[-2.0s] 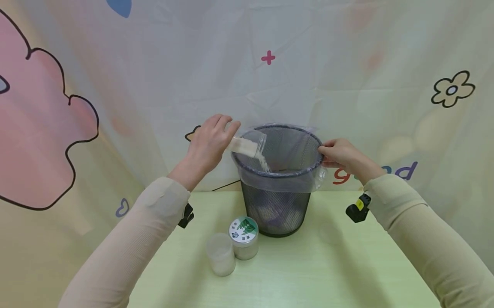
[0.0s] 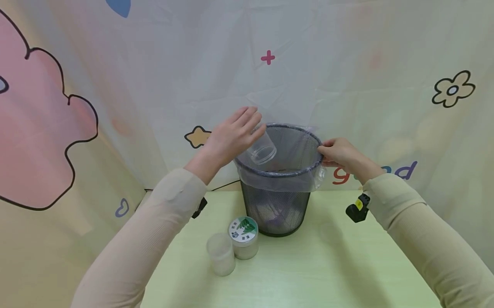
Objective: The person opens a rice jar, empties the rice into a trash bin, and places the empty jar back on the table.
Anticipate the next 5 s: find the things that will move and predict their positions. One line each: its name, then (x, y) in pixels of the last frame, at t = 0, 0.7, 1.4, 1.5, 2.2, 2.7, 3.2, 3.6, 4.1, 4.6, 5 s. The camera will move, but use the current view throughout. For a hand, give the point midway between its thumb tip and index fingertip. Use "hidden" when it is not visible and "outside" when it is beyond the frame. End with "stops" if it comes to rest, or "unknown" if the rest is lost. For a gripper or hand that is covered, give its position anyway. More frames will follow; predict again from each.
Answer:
clear plastic rice jar: (259, 143) (261, 147) (263, 144) (261, 141) (227, 134) (198, 142) (192, 168) (190, 189) (195, 205) (197, 209) (197, 209)
left hand: (253, 132) (261, 132) (248, 133) (245, 132) (215, 142) (195, 153) (191, 176) (192, 193) (198, 206) (202, 209) (201, 210)

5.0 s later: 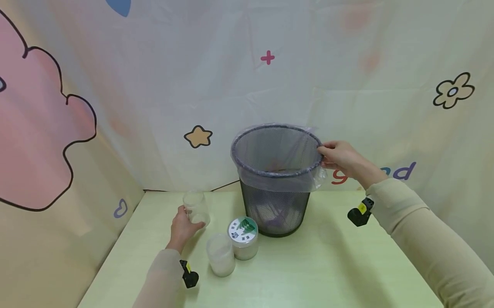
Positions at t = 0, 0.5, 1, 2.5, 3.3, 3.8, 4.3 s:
clear round jar lid: (219, 245) (219, 245) (219, 245) (220, 243) (219, 244) (218, 245) (230, 244)
left hand: (200, 211) (197, 212) (193, 217) (222, 250) (226, 250) (222, 251) (228, 250)
right hand: (315, 148) (314, 148) (317, 149) (312, 202) (301, 221) (300, 223) (294, 222)

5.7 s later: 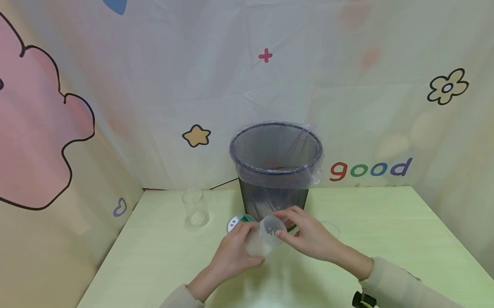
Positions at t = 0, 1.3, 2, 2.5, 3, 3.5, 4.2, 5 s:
clear round jar lid: (272, 228) (280, 227) stops

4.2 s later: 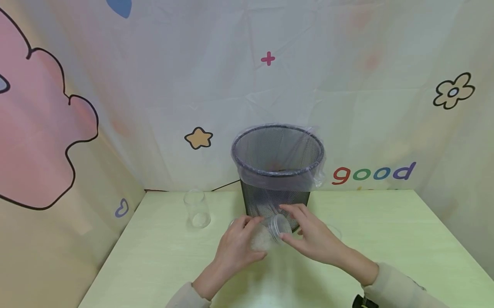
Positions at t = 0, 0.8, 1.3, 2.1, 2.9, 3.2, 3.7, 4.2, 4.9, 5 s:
clear plastic rice jar: (268, 234) (269, 235) (268, 235) (266, 237) (262, 234) (261, 234) (259, 233) stops
clear round jar lid: (281, 228) (283, 229) (281, 231) (285, 233) (307, 238) (312, 240) (328, 238) (342, 231) (351, 232) (351, 232)
left hand: (265, 231) (266, 232) (265, 233) (263, 232) (258, 231) (257, 231) (255, 231) stops
right hand: (279, 217) (277, 227) (279, 232) (286, 234) (298, 232) (305, 234) (320, 230) (333, 224) (342, 225) (342, 225)

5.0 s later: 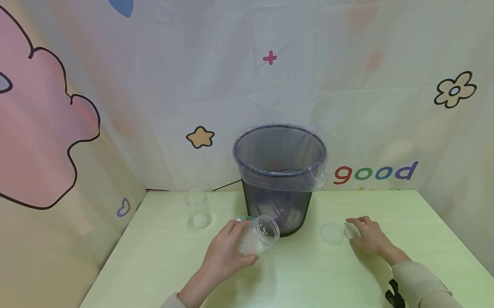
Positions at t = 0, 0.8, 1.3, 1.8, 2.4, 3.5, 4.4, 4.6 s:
clear plastic rice jar: (258, 235) (255, 235) (245, 228) (229, 214) (220, 194) (214, 160) (219, 144) (223, 140)
left hand: (255, 234) (253, 233) (242, 226) (228, 213) (220, 195) (215, 162) (218, 149) (221, 145)
right hand: (343, 225) (343, 225) (343, 218) (344, 204) (335, 181) (322, 143) (316, 145) (315, 146)

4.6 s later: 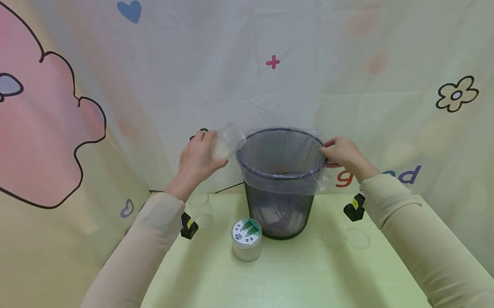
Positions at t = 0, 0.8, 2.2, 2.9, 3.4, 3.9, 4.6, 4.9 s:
clear plastic rice jar: (226, 142) (237, 139) (250, 138) (252, 140) (254, 141) stops
left hand: (224, 147) (235, 142) (246, 137) stops

